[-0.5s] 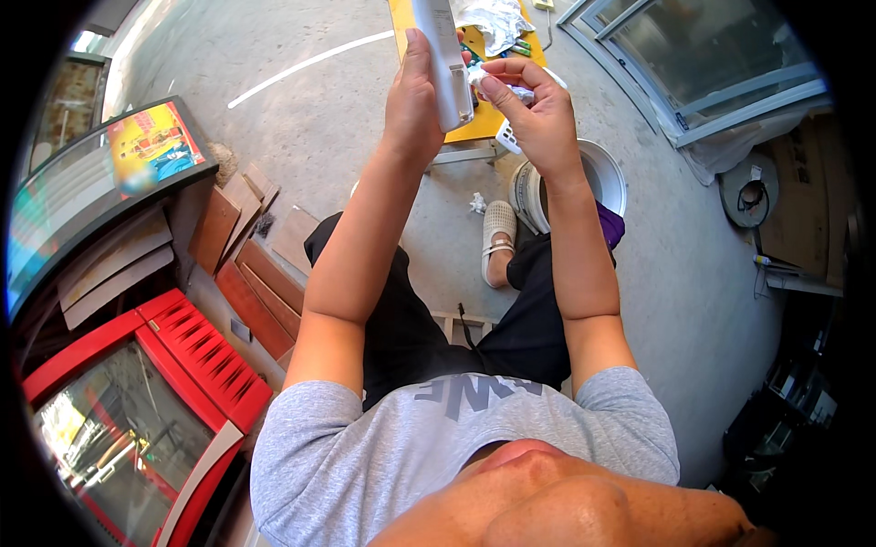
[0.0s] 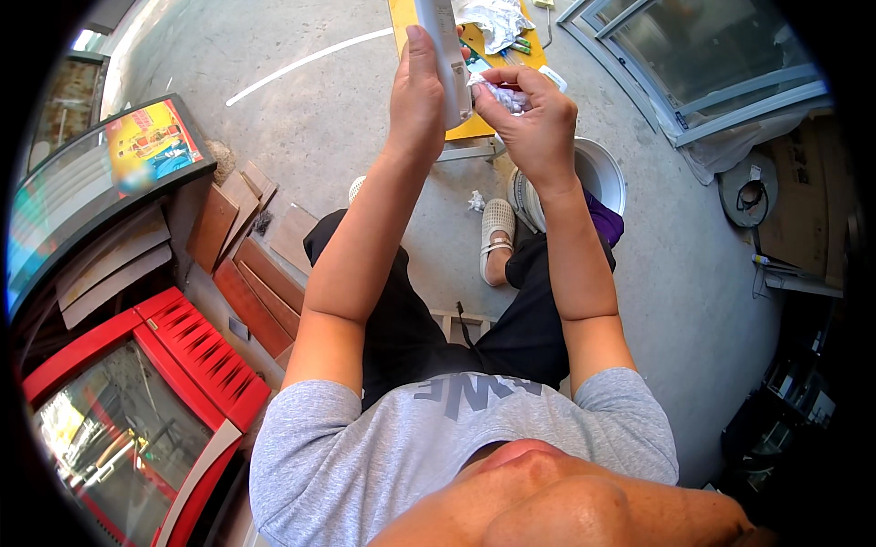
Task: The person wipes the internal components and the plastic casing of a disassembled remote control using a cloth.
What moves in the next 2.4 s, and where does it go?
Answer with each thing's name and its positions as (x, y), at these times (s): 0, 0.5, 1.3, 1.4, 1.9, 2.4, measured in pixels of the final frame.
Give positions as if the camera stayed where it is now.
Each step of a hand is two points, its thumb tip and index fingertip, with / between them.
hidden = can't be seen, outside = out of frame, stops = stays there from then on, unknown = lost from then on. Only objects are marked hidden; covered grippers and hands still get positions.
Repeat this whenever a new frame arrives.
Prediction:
white plastic remote control casing: (445, 55) (452, 61) (466, 66) (456, 61) (487, 46) (433, 49)
left hand: (408, 31)/(456, 31) (420, 32)/(464, 39) (438, 35)/(481, 50) (429, 32)/(474, 46) (468, 40)/(498, 62) (381, 20)/(435, 18)
right hand: (480, 90)/(489, 78) (481, 92)/(484, 75) (488, 92)/(494, 77) (483, 96)/(488, 80) (495, 86)/(502, 75) (471, 102)/(475, 95)

